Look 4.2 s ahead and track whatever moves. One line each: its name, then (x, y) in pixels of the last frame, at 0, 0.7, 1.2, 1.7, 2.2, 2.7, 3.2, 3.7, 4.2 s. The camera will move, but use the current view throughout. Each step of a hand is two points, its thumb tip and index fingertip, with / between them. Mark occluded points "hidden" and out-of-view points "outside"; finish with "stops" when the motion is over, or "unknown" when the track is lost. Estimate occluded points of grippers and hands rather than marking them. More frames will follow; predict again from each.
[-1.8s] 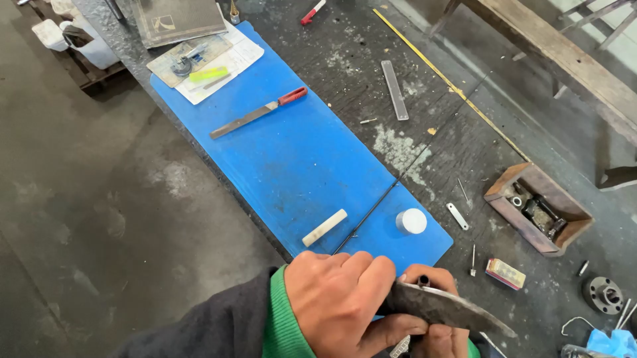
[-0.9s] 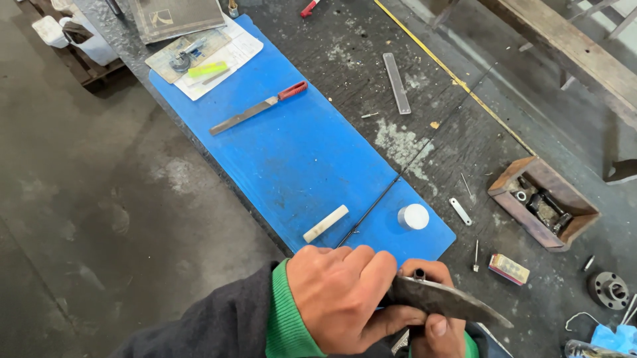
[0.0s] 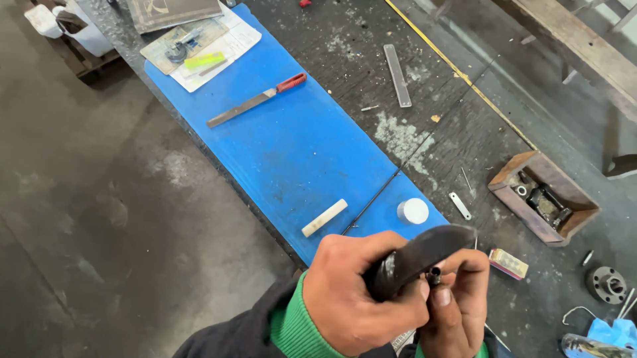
black-handled knife: (418, 256) (446, 262) (414, 235) (460, 251) (456, 259) (432, 210) (461, 231) (463, 249) (453, 220)
black fishing rod section with ring guide: (433, 278) (438, 276) (442, 273) (436, 280) (437, 268) (438, 256) (435, 254) (447, 260) (462, 265)
left hand: (420, 289)/(413, 277) (435, 283)/(425, 252) (425, 265)/(417, 269) (428, 277)/(420, 251) (430, 271)/(428, 235) (427, 253)/(429, 246) (424, 252)/(418, 228) (435, 264)/(421, 235) (448, 269)/(446, 263)
right hand: (442, 290)/(442, 273) (449, 276)/(448, 250) (455, 260)/(435, 254) (440, 253)/(434, 232) (437, 279)/(411, 279) (455, 261)/(447, 293) (453, 250)/(435, 279) (440, 259)/(409, 258) (481, 273)/(454, 302)

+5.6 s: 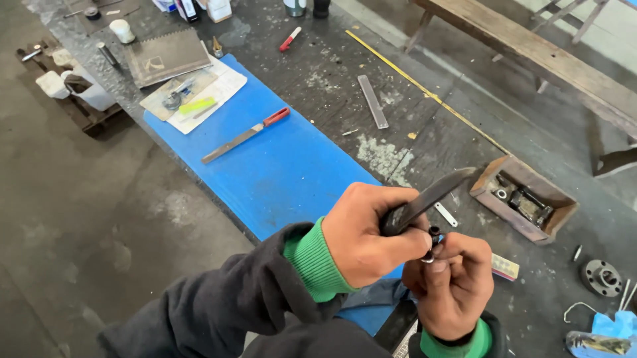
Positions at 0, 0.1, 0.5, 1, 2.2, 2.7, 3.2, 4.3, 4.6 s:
black-handled knife: (423, 202) (414, 207) (440, 224) (461, 274) (440, 264) (413, 215) (454, 276) (432, 239) (406, 201)
black fishing rod section with ring guide: (433, 241) (439, 250) (455, 262) (450, 253) (435, 248) (426, 259) (434, 245) (424, 248) (422, 249)
left hand: (421, 240)/(415, 239) (429, 246)/(422, 245) (445, 259)/(432, 253) (453, 296)/(403, 249) (435, 285)/(375, 254) (423, 256)/(368, 235) (438, 293)/(397, 249) (435, 262)/(371, 240) (412, 241)/(380, 216)
right hand: (439, 263)/(443, 249) (449, 269)/(448, 258) (467, 280)/(468, 258) (448, 281)/(448, 244) (456, 278)/(435, 267) (441, 269)/(426, 265) (431, 265)/(435, 240) (447, 255)/(426, 250) (434, 257)/(428, 249)

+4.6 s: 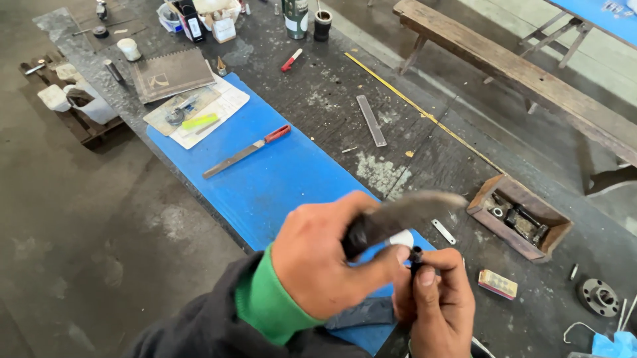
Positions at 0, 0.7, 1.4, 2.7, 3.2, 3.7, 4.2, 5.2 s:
black-handled knife: (398, 217) (434, 235) (450, 251) (429, 284) (427, 279) (408, 260) (419, 287) (415, 283)
black fishing rod section with ring guide: (415, 264) (418, 283) (422, 305) (428, 267) (428, 267) (420, 284) (423, 271) (410, 268)
left hand: (405, 255)/(374, 231) (410, 265)/(382, 245) (418, 274)/(411, 251) (428, 307)/(377, 260) (428, 300)/(373, 269) (413, 287)/(356, 270) (421, 310)/(357, 289) (415, 305)/(353, 286)
right hand: (426, 271)/(421, 264) (411, 273)/(416, 264) (436, 279)/(427, 256) (437, 302)/(428, 269) (448, 299)/(414, 286) (433, 290)/(412, 298) (444, 307)/(428, 276) (438, 303)/(412, 280)

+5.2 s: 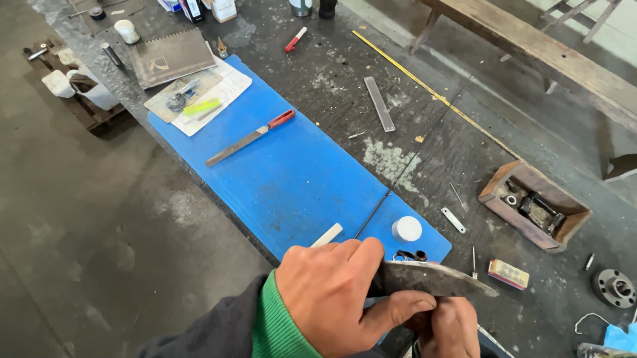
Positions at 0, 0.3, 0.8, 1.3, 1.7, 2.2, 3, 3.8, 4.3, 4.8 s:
black-handled knife: (426, 280) (430, 292) (423, 284) (429, 284) (419, 269) (439, 268) (430, 270) (478, 305) (433, 190) (483, 256)
black fishing rod section with ring guide: (420, 258) (428, 268) (418, 257) (418, 260) (418, 275) (417, 294) hidden hidden (437, 262) (432, 275)
left hand: (426, 305)/(359, 283) (425, 318)/(355, 294) (423, 316)/(351, 287) (429, 311)/(360, 283) (416, 286)/(354, 267) (406, 290)/(402, 238) (430, 301)/(371, 274) (414, 254)/(406, 248) (408, 227)/(390, 212) (437, 276)/(422, 241)
right hand: (449, 295)/(422, 269) (440, 297)/(433, 266) (428, 289)/(431, 254) (451, 300)/(431, 264) (420, 292)/(407, 268) (433, 274)/(438, 248) (444, 286)/(435, 276) (420, 267)/(423, 256) (452, 269)/(434, 261) (440, 269)/(449, 247)

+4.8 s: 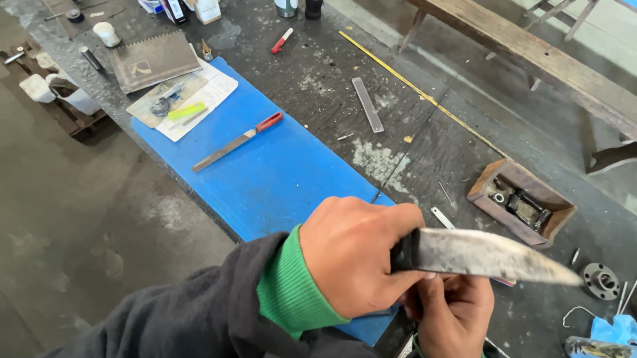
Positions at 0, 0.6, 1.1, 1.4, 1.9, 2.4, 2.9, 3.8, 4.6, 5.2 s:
black-handled knife: (471, 254) (463, 242) (452, 227) (437, 220) (453, 239) (430, 222) (436, 222) (463, 232) (415, 178) (310, 198)
black fishing rod section with ring guide: (423, 274) (416, 292) (417, 290) (419, 255) (418, 256) (417, 257) (412, 270) (432, 268) (457, 249) (469, 245)
left hand: (427, 275)/(411, 240) (420, 268)/(403, 234) (429, 260)/(412, 234) (420, 252)/(404, 233) (425, 266)/(398, 243) (410, 253)/(400, 238) (414, 253)/(401, 235) (430, 258)/(411, 242) (407, 218)/(399, 219) (305, 209)/(301, 208)
right hand: (431, 268)/(439, 245) (429, 260)/(428, 238) (431, 259)/(430, 243) (427, 259)/(426, 244) (422, 259)/(434, 226) (429, 256)/(425, 248) (416, 270)/(412, 238) (447, 259)/(429, 289) (473, 269)/(433, 261) (496, 247)/(463, 228)

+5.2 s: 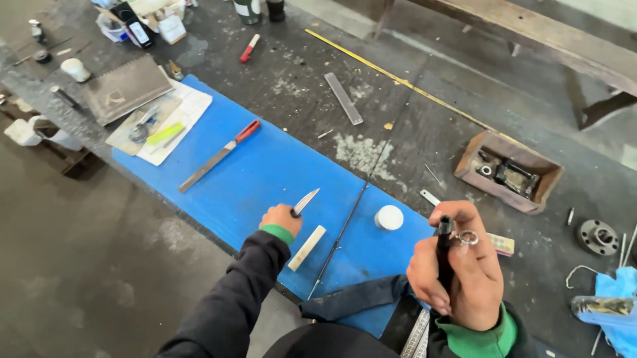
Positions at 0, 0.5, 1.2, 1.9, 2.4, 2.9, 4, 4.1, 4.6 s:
black-handled knife: (303, 203) (319, 198) (456, 251) (459, 257) (457, 265) (456, 265) (455, 253) (451, 248) (416, 216)
black fishing rod section with ring guide: (444, 239) (441, 248) (440, 238) (440, 249) (433, 253) (429, 251) (440, 246) stops
left hand: (299, 215)/(295, 214) (331, 211)/(327, 211) (453, 273)/(400, 233) (451, 280)/(397, 248) (450, 288)/(394, 252) (449, 288)/(394, 252) (451, 272)/(393, 241) (449, 264)/(392, 235) (427, 238)/(417, 233)
right hand: (469, 238)/(436, 222) (466, 246)/(454, 241) (458, 267)/(447, 241) (472, 293)/(431, 253) (445, 274)/(418, 261) (450, 270)/(414, 254) (465, 283)/(438, 255) (462, 279)/(424, 248) (444, 258)/(414, 235)

